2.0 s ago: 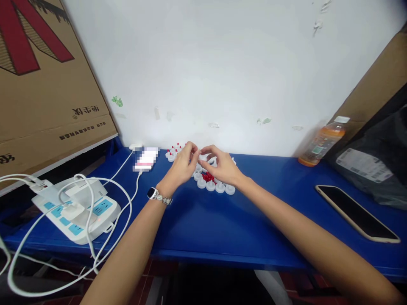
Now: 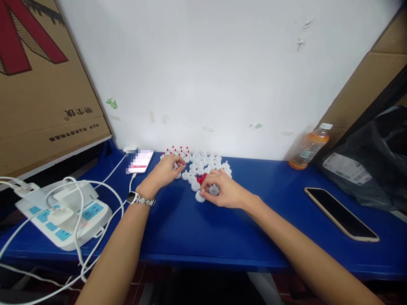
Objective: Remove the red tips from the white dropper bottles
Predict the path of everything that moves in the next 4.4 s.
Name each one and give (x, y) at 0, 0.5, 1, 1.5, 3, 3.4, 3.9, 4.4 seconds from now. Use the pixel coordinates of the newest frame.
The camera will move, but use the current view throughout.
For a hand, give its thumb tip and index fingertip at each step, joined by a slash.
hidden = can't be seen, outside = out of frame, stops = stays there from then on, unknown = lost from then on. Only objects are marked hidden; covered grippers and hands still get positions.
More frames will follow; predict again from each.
white dropper cap: hidden (175, 166) (203, 166) (212, 162) hidden hidden hidden hidden
white dropper cap: hidden hidden hidden hidden (174, 165) (193, 158) (213, 168) (210, 163)
left hand: (184, 167)/(185, 167) (178, 170)/(178, 168) (202, 160)/(198, 165) (206, 154)/(205, 167) (175, 164)/(177, 164) (190, 155)/(189, 158) (209, 162)/(205, 172) (207, 155)/(203, 169)
right hand: (202, 193)/(202, 195) (195, 174)/(196, 173) (200, 169)/(199, 164) (211, 163)/(208, 161) (184, 168)/(186, 168) (189, 163)/(188, 157) (209, 169)/(208, 169) (211, 163)/(207, 165)

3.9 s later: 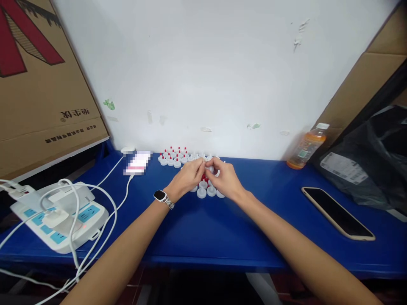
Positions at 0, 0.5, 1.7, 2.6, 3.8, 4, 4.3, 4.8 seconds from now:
white dropper cap: hidden hidden (185, 163) (181, 157) (222, 160) (215, 167) hidden hidden
left hand: (206, 163)/(203, 172) (204, 156)/(201, 169) (172, 156)/(174, 161) (172, 159)/(174, 162) (189, 153)/(186, 163) (201, 170)/(200, 172) (183, 160)/(185, 163) (173, 165)/(175, 167)
right hand: (207, 170)/(206, 169) (208, 164)/(205, 166) (191, 162)/(188, 163) (178, 154)/(178, 154) (219, 160)/(218, 159) (211, 165)/(211, 164) (206, 161)/(206, 163) (189, 160)/(186, 161)

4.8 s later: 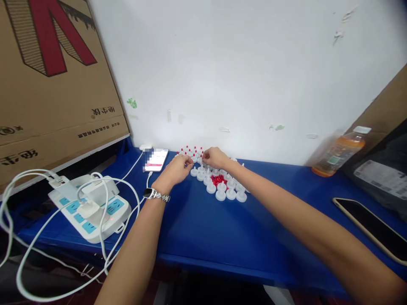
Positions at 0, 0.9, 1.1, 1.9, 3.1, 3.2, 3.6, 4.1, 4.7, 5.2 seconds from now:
white dropper cap: (203, 162) (213, 158) (227, 167) (245, 162) hidden hidden hidden hidden hidden hidden
white dropper cap: hidden hidden hidden hidden (194, 159) (195, 157) (206, 153) (231, 164) (232, 164) hidden
small red tip: hidden hidden hidden hidden hidden (195, 148) (204, 147) hidden hidden hidden
left hand: (192, 164)/(193, 166) (206, 156)/(205, 159) (223, 163)/(220, 168) (212, 153)/(205, 162) (189, 161)/(190, 165) (186, 160)/(188, 164) (194, 155)/(193, 159) (221, 158)/(220, 169) (205, 162)/(206, 166) (186, 164)/(188, 167)
right hand: (206, 160)/(203, 161) (211, 154)/(209, 152) (223, 168)/(222, 164) (246, 160)/(237, 160) (198, 157)/(198, 155) (194, 156)/(197, 154) (203, 150)/(201, 148) (232, 168)/(228, 162) (230, 161)/(229, 161) (197, 159)/(195, 161)

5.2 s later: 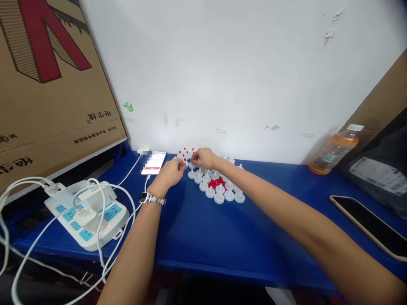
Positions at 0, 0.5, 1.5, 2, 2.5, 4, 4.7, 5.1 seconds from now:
white dropper cap: hidden (200, 155) (229, 168) (241, 164) (233, 171) hidden hidden hidden
left hand: (184, 167)/(186, 169) (188, 168)/(191, 171) (225, 165)/(223, 173) (219, 172)/(216, 175) (215, 171)/(214, 175) (220, 165)/(219, 167) (219, 162)/(219, 163) (192, 166)/(193, 168)
right hand: (195, 162)/(193, 164) (200, 154)/(202, 154) (227, 171)/(224, 164) (240, 162)/(239, 161) (233, 166)/(230, 166) (229, 164)/(226, 167) (225, 168)/(222, 168) (200, 155)/(201, 155)

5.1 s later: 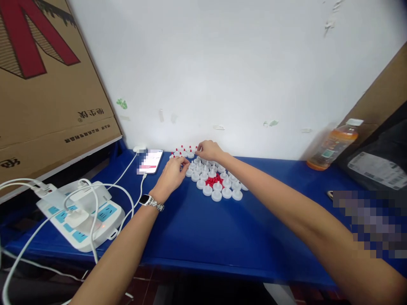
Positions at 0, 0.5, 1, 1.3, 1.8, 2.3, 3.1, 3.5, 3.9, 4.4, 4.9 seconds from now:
white dropper cap: (198, 152) (201, 149) (229, 164) (230, 160) (231, 163) (231, 159) hidden hidden hidden hidden hidden
white dropper cap: hidden hidden hidden hidden hidden (200, 151) (196, 150) (196, 151) (203, 147) (229, 169) (232, 159)
left hand: (188, 164)/(190, 165) (192, 161)/(192, 165) (225, 161)/(223, 166) (221, 154)/(220, 165) (225, 159)/(222, 170) (213, 169)/(213, 174) (188, 163)/(188, 169) (191, 164)/(192, 170) (193, 157)/(193, 160) (222, 163)/(219, 173) (210, 168)/(213, 170)
right hand: (197, 153)/(199, 152) (198, 146)/(196, 144) (227, 166)/(226, 159) (228, 162)/(225, 159) (228, 165)/(227, 161) (226, 158)/(226, 157) (197, 152)/(196, 151) (198, 149)/(199, 147) (200, 145)/(199, 145) (225, 171)/(223, 170) (228, 156)/(227, 155)

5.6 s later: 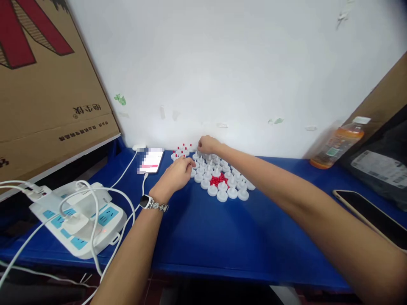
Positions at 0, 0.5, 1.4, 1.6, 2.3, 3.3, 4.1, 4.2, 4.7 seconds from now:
white dropper cap: (191, 149) (203, 152) (239, 160) (252, 162) hidden hidden hidden hidden hidden
white dropper cap: (243, 195) (243, 195) (243, 195) (243, 195) (255, 202) (247, 191) hidden hidden hidden
white dropper cap: hidden hidden hidden hidden hidden hidden (195, 151) (208, 158) (232, 165)
small red tip: hidden hidden hidden hidden hidden hidden (193, 145) (202, 154) hidden
left hand: (190, 166)/(195, 167) (187, 163)/(191, 166) (219, 151)/(217, 164) (220, 163)/(215, 172) (230, 184)/(224, 184) (186, 164)/(186, 168) (194, 156)/(190, 162) (203, 157)/(199, 160) (226, 157)/(223, 170)

